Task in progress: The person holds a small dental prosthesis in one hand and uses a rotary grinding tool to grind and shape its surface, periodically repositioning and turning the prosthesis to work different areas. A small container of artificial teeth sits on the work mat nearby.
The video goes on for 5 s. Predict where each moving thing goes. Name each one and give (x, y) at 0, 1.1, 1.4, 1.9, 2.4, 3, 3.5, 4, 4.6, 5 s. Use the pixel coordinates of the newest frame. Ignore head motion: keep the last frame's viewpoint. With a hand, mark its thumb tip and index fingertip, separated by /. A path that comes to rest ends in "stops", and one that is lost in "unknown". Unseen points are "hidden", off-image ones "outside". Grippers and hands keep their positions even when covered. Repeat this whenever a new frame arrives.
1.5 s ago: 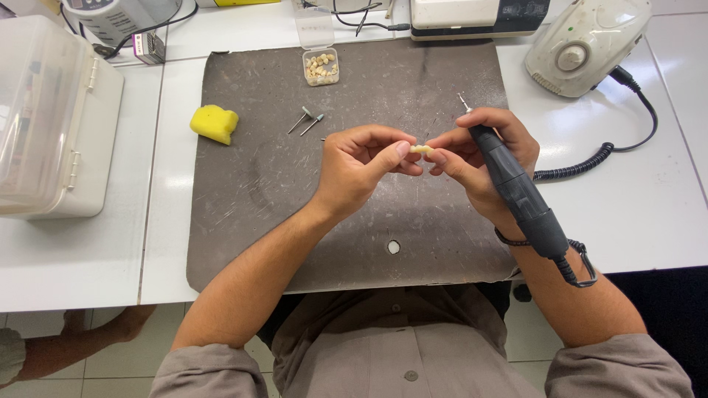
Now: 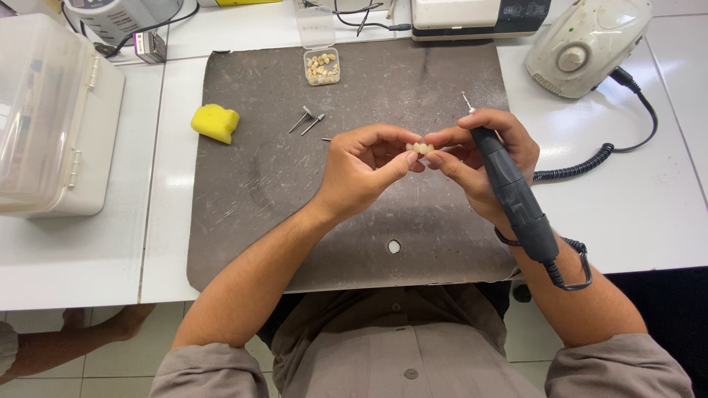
black rotary grinding handpiece: (512, 191) (536, 173) (535, 173) (532, 173) (532, 172) (531, 172) (546, 174) (473, 200) (514, 196) (512, 192)
right hand: (437, 153)/(461, 119) (447, 158)/(452, 144) (445, 159)/(450, 145) (444, 159)/(449, 145) (444, 157)/(448, 144) (443, 157)/(448, 143) (484, 123)/(475, 110) (426, 160)/(439, 135) (444, 148)/(465, 123) (437, 153)/(460, 122)

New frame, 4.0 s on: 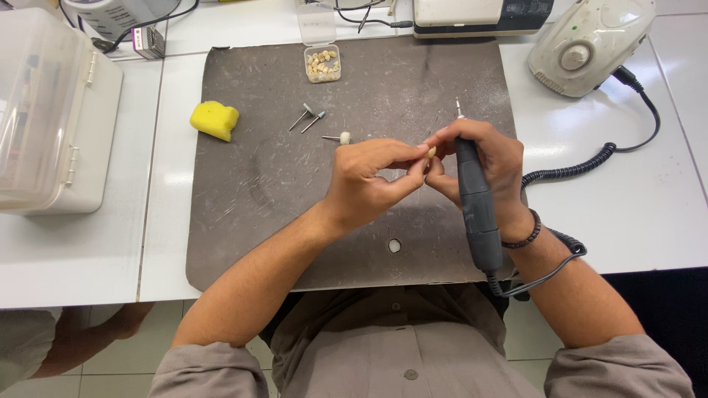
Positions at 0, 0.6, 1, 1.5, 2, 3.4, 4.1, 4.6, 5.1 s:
black rotary grinding handpiece: (476, 199) (518, 195) (515, 192) (519, 189) (517, 191) (509, 195) (508, 199) (506, 196) (514, 188)
left hand: (423, 163)/(427, 150) (414, 148)/(421, 137) (411, 146)/(420, 141) (414, 153)/(420, 143) (417, 155)/(420, 144) (411, 154)/(420, 151) (410, 169)/(421, 161) (414, 155)/(420, 134) (414, 148)/(419, 134)
right hand: (428, 159)/(443, 133) (447, 147)/(469, 121) (440, 151)/(464, 120) (441, 152)/(464, 121) (442, 150)/(463, 119) (440, 153)/(468, 118) (442, 155)/(470, 121) (440, 149)/(465, 120) (437, 154)/(456, 120)

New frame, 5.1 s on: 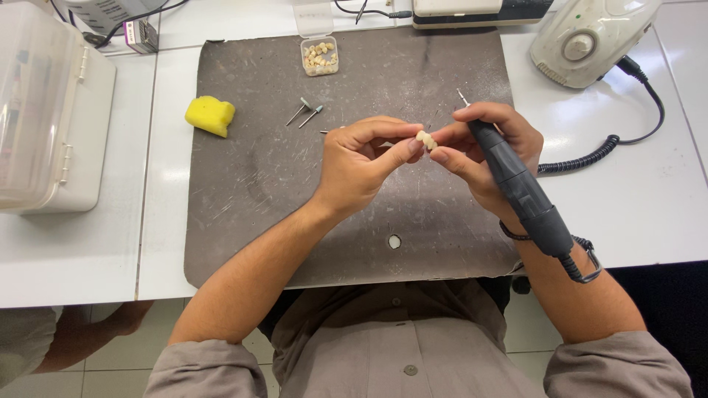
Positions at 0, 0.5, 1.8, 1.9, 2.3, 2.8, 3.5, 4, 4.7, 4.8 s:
black rotary grinding handpiece: (517, 185) (546, 164) (544, 166) (544, 167) (543, 167) (543, 169) (540, 172) (539, 174) stops
right hand: (437, 150)/(457, 115) (460, 146)/(467, 133) (452, 145)/(461, 133) (453, 148)/(461, 135) (453, 146)/(461, 138) (450, 147)/(460, 138) stops

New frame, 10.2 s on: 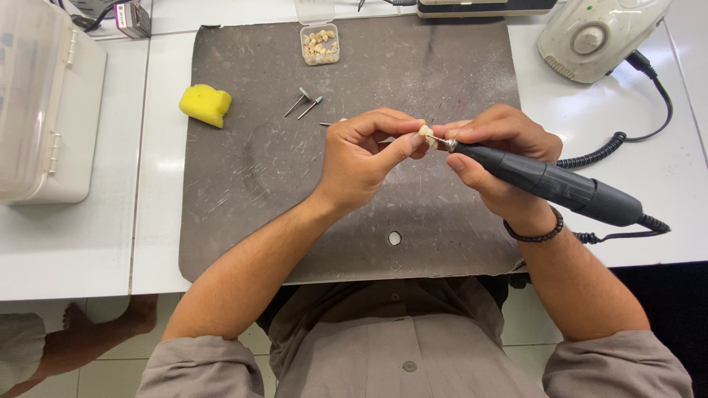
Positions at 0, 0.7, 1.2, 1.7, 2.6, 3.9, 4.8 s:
small ivory dental bridge: (427, 135) (426, 135) (426, 134) (426, 130) (431, 129) (419, 87) (412, 103)
black rotary grinding handpiece: (542, 180) (538, 178) (538, 176) (527, 180) (536, 163) (524, 98) (511, 126)
left hand: (414, 138)/(421, 129) (413, 138)/(419, 129) (413, 137)/(419, 130) (411, 133)/(419, 122) (387, 115)/(396, 122) (406, 112)/(412, 80) (409, 116)/(416, 91)
right hand: (452, 154)/(462, 138) (450, 149)/(460, 134) (451, 148)/(460, 132) (457, 135)/(473, 101) (454, 129)/(472, 97) (443, 85)/(457, 50) (432, 104)/(447, 64)

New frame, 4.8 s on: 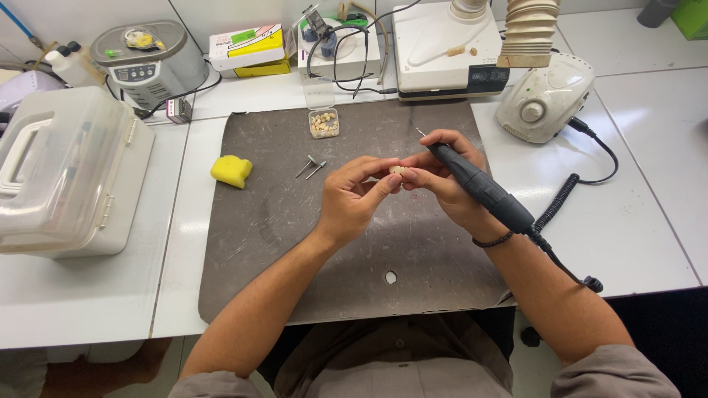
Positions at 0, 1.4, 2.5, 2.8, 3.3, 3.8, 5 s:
small ivory dental bridge: (397, 170) (391, 173) (408, 230) (407, 221) (401, 184) (401, 185) (409, 183)
black rotary grinding handpiece: (479, 186) (503, 177) (537, 275) (531, 267) (503, 226) (501, 227) (488, 218)
left hand: (395, 181)/(400, 161) (390, 179)/(394, 163) (417, 247)/(402, 220) (414, 237)/(401, 213) (401, 202)/(398, 178) (401, 201)/(397, 180) (402, 190)/(404, 183)
right hand: (414, 170)/(423, 141) (427, 171)/(427, 158) (442, 259)/(459, 238) (435, 247)/(454, 227) (421, 201)/(431, 187) (419, 204)/(428, 190) (417, 184)/(428, 159)

